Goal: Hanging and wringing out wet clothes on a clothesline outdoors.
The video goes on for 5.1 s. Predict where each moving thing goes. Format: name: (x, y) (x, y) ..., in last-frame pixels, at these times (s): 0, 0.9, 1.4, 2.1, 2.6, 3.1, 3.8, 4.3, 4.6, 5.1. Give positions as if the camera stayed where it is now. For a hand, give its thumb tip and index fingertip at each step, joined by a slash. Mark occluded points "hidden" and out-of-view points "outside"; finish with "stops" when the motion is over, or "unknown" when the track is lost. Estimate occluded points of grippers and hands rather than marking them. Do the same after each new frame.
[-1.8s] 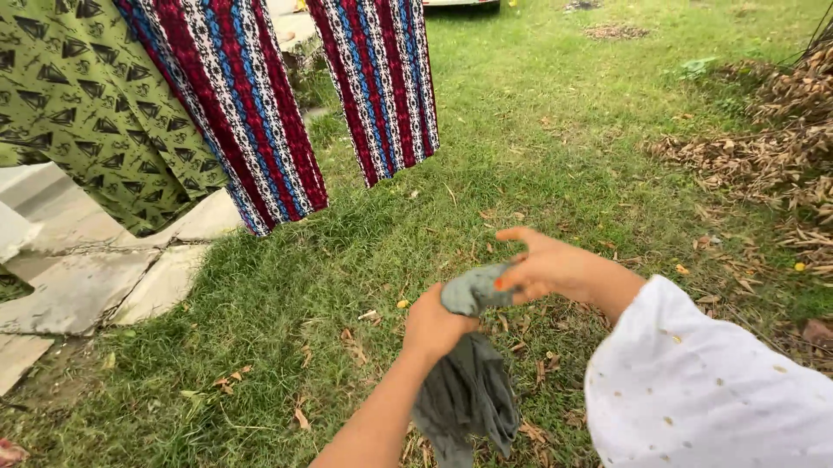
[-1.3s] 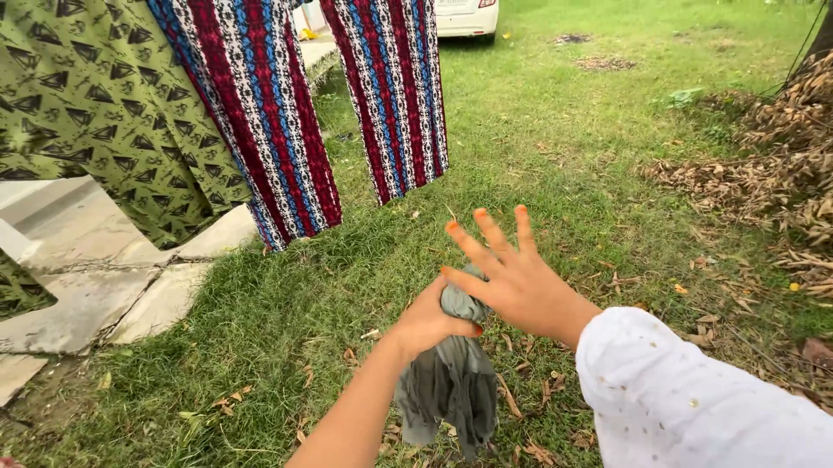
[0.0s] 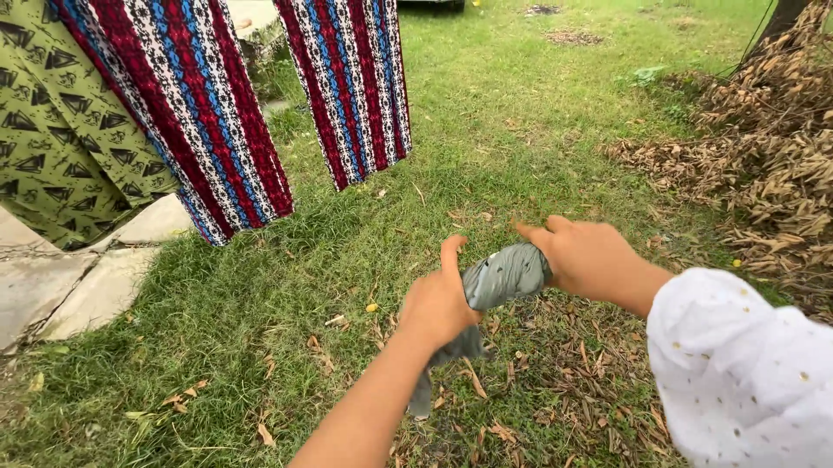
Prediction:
grey-green wet garment: (484, 286) (436, 267) (438, 290) (448, 341) (486, 278) (498, 240) (482, 276) (468, 309) (434, 299) (399, 280)
left hand: (485, 319)/(456, 239) (423, 263)/(411, 222) (438, 277)/(418, 259) (486, 331)/(472, 295) (504, 324)/(447, 256) (432, 238)/(439, 216) (419, 223)/(434, 209) (481, 330)/(434, 264) (431, 294)/(419, 288) (396, 263)/(397, 262)
right hand: (543, 279)/(525, 239) (440, 284)/(439, 288) (449, 267)/(430, 270) (483, 308)/(447, 274) (502, 218)/(489, 208) (523, 266)/(529, 242) (481, 294)/(484, 301) (482, 316)/(484, 290) (440, 311)/(431, 248) (491, 311)/(463, 330)

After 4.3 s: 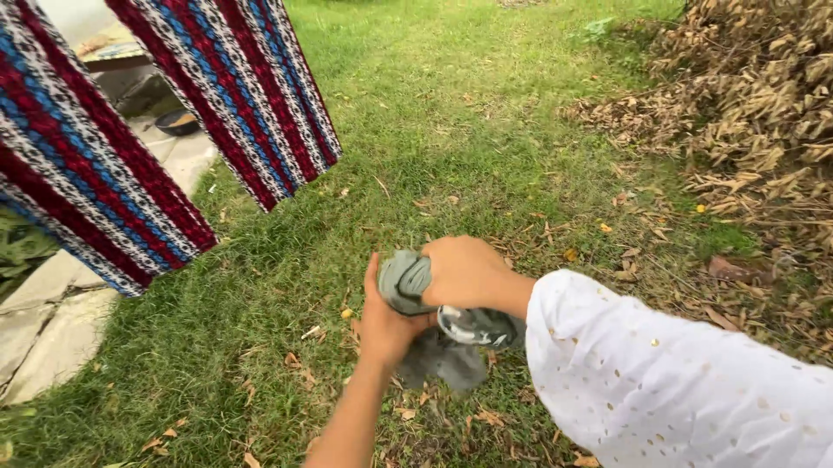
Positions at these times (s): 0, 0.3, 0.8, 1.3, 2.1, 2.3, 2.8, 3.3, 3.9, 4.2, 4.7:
grey-green wet garment: (419, 296) (385, 292) (345, 280) (320, 300) (365, 253) (365, 239) (397, 218) (421, 230) (444, 245) (437, 246) (397, 242)
left hand: (436, 315)/(379, 256) (384, 287)/(373, 283) (338, 262)/(342, 260) (312, 277)/(324, 278) (377, 231)/(377, 227) (378, 207)/(380, 205) (377, 170)/(418, 174) (432, 233)/(447, 241) (459, 271)/(454, 276) (456, 269)/(441, 280) (427, 235)/(432, 243)
right hand: (432, 301)/(433, 274) (385, 305)/(368, 241) (447, 294)/(426, 317) (395, 233)/(371, 234) (425, 206)/(418, 202) (410, 224)/(436, 202) (379, 230)/(398, 170) (402, 327)/(393, 325) (419, 355)/(417, 348) (415, 356)/(414, 353) (439, 323)/(428, 321)

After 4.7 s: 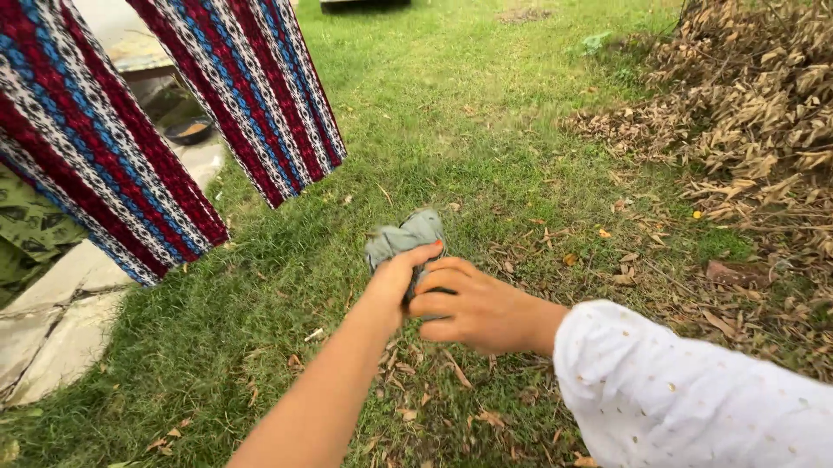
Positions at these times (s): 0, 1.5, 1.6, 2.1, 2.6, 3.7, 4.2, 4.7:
grey-green wet garment: (406, 252) (479, 261) (492, 259) (477, 235) (450, 195) (437, 220) (416, 234) (410, 240)
left hand: (434, 245)/(439, 253) (481, 235)/(482, 235) (498, 239)/(506, 235) (458, 254)/(452, 188) (432, 228)/(434, 170) (423, 233)/(432, 197) (405, 231)/(414, 228) (412, 227)/(418, 232)
right hand: (448, 331)/(437, 329) (540, 289)/(560, 234) (537, 282)/(573, 196) (540, 263)/(522, 261) (543, 204)/(550, 158) (524, 187)/(517, 173) (539, 241)/(514, 189) (522, 235)/(496, 175)

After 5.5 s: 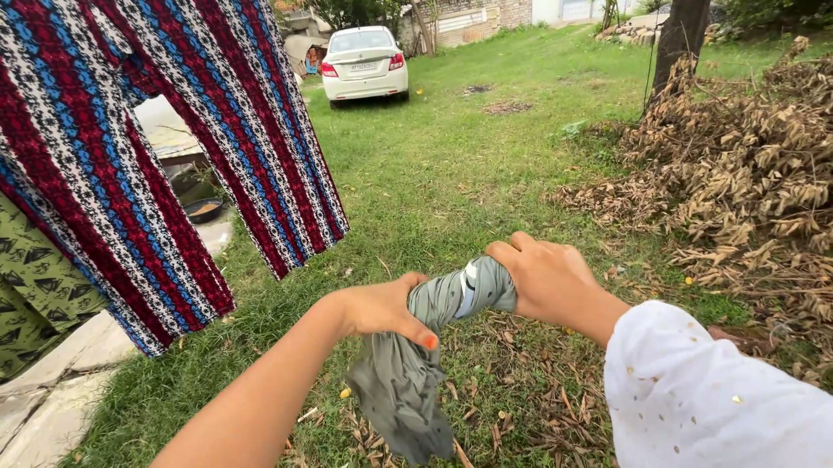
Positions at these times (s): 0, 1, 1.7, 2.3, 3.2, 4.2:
grey-green wet garment: (427, 312) (441, 359) (421, 359) (401, 359) (418, 342) (430, 316)
left hand: (429, 341)/(429, 281) (420, 331)/(429, 307) (402, 358)/(414, 355) (428, 318)/(428, 323) (432, 315)/(428, 291) (432, 291)/(420, 254)
right hand: (495, 295)/(487, 252) (449, 387)/(430, 393) (441, 324)/(406, 356) (474, 381)/(476, 391) (452, 286)/(447, 285) (483, 270)/(469, 265)

